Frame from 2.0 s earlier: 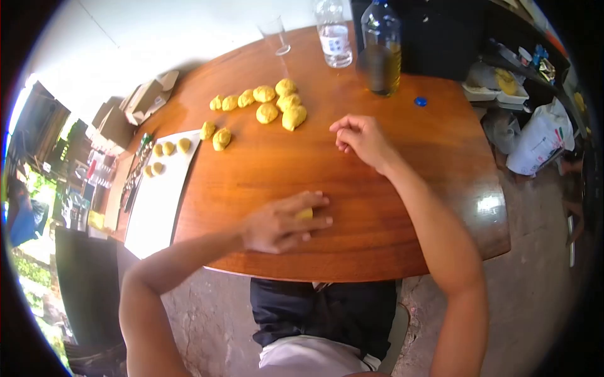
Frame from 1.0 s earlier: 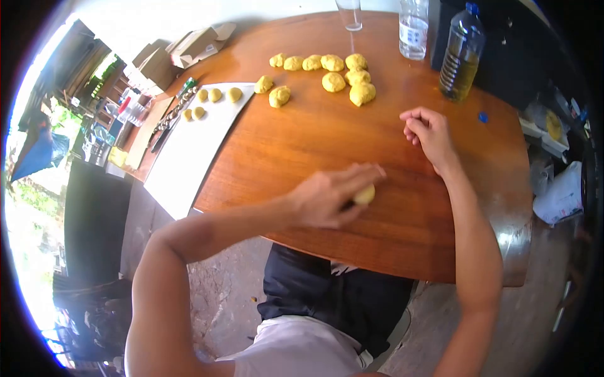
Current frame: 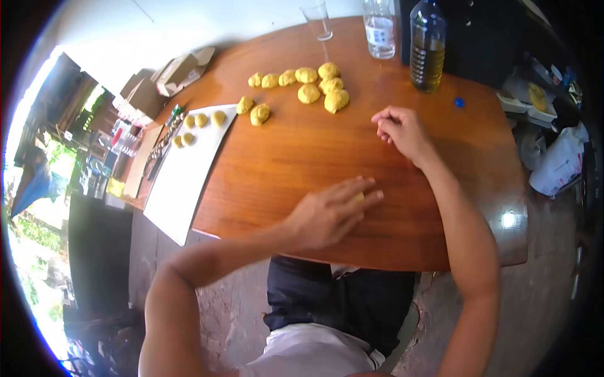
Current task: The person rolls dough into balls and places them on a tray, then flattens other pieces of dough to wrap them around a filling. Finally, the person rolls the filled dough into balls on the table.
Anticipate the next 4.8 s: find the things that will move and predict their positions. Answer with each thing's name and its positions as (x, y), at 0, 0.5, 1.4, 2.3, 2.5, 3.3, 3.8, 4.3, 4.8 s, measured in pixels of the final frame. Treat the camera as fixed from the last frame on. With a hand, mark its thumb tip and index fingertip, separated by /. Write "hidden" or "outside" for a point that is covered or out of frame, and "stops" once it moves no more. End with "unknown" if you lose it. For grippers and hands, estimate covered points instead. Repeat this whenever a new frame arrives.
smooth yellow dough ball: (355, 200) (355, 195) (355, 199) (340, 201) (338, 200) (331, 193) (338, 179) (335, 170) (348, 166)
left hand: (361, 217)/(376, 195) (359, 198)/(377, 178) (366, 203)/(364, 193) (347, 204)/(345, 193) (368, 170)/(365, 160) (342, 204)/(348, 190) (346, 176)/(351, 161) (343, 170)/(351, 151) (353, 167)/(359, 154)

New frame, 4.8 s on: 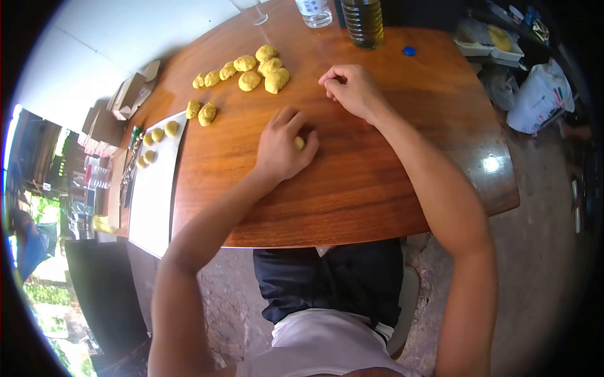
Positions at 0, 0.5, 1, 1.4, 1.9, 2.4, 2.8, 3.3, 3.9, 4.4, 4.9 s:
smooth yellow dough ball: (299, 143) (299, 138) (306, 140) (298, 138) (314, 132) (310, 136) (298, 148) (298, 136) (319, 140) (323, 138) (327, 136)
left hand: (305, 143)/(309, 128) (312, 136)/(315, 122) (326, 140)/(331, 121) (315, 132)/(319, 116) (329, 122)/(334, 110) (325, 131)/(326, 113) (318, 140)/(323, 124) (312, 132)/(315, 119) (330, 137)/(334, 125) (343, 146)/(345, 141) (342, 127)/(345, 120)
right hand: (325, 80)/(323, 84) (327, 80)/(324, 85) (327, 81)/(323, 85) (320, 86)/(320, 90) (325, 81)/(321, 85) (323, 82)/(323, 86) (347, 61)/(352, 58) (345, 63)/(346, 65) (346, 68)/(346, 69) stops

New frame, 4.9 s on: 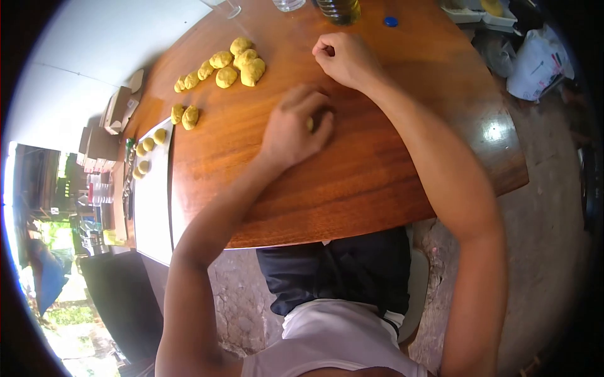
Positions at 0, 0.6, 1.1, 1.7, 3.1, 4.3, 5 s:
smooth yellow dough ball: (310, 123) hidden hidden hidden (314, 142) (314, 156) (293, 128)
left hand: (323, 113)/(325, 104) (329, 121)/(335, 102) (308, 107)/(308, 91) (311, 110)/(314, 89) (246, 120)/(250, 106) (249, 129)/(251, 122) (239, 121)/(243, 112)
right hand: (318, 52)/(321, 54) (319, 51)/(318, 52) (318, 52)/(316, 54) (319, 53)/(318, 54) (323, 107)/(324, 84) (280, 162)/(288, 158) (262, 137)/(260, 125)

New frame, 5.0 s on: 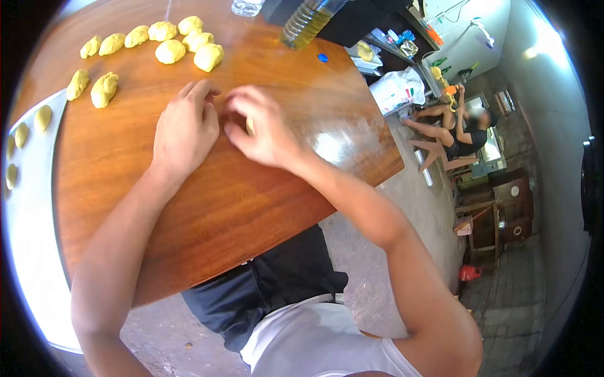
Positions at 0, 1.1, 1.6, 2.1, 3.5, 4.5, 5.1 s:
smooth yellow dough ball: (251, 125) (257, 148) (261, 154) (273, 148) (260, 152) (277, 166) (265, 113)
right hand: (228, 128)/(231, 113) (246, 172)/(231, 155) (249, 184)/(236, 169) (260, 171)/(252, 158) (259, 181)/(260, 168) (268, 187)/(268, 166) (245, 114)/(253, 101)

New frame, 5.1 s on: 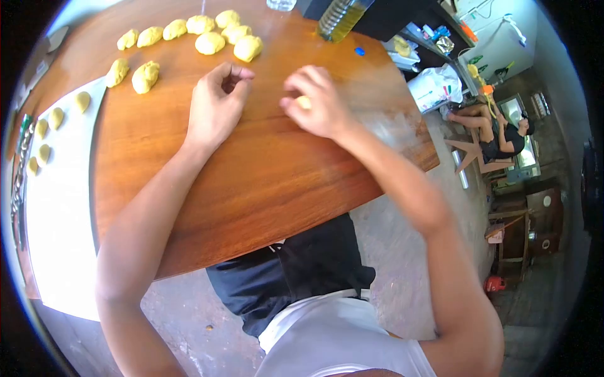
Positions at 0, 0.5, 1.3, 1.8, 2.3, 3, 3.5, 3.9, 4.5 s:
smooth yellow dough ball: (304, 103) (284, 107) (306, 98) (294, 95) (283, 100) (317, 142) (325, 128) (310, 149) hidden
right hand: (284, 102)/(291, 90) (263, 112)/(266, 92) (290, 101)/(294, 87) (274, 96)/(282, 87) (262, 100)/(267, 88) (304, 151)/(307, 136) (306, 136)/(314, 121) (296, 155)/(300, 141) unknown

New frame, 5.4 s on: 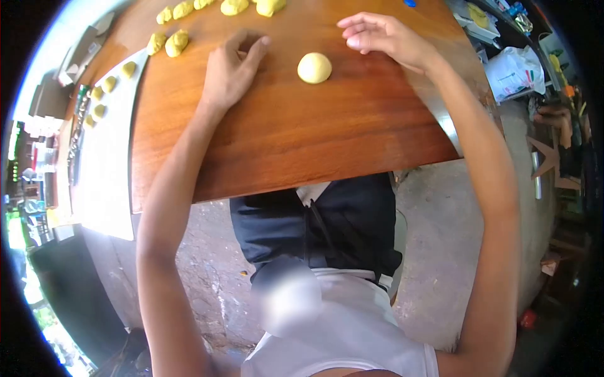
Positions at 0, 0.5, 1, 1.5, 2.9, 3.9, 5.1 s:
smooth yellow dough ball: (314, 68) (311, 60) (308, 51) (311, 51) (295, 66) (303, 63) (277, 92)
left hand: (263, 39)/(259, 39) (347, 58)/(343, 51) (329, 46)/(325, 42) (322, 49)/(325, 42) (310, 60)/(315, 52) (324, 59)/(328, 51) (292, 89)/(295, 78)
right hand: (349, 43)/(338, 28) (355, 2)/(356, 8) (353, 6)/(353, 7) (351, 8)/(352, 9) (350, 11)/(352, 13) (352, 13)/(354, 17) (354, 12)/(357, 17)

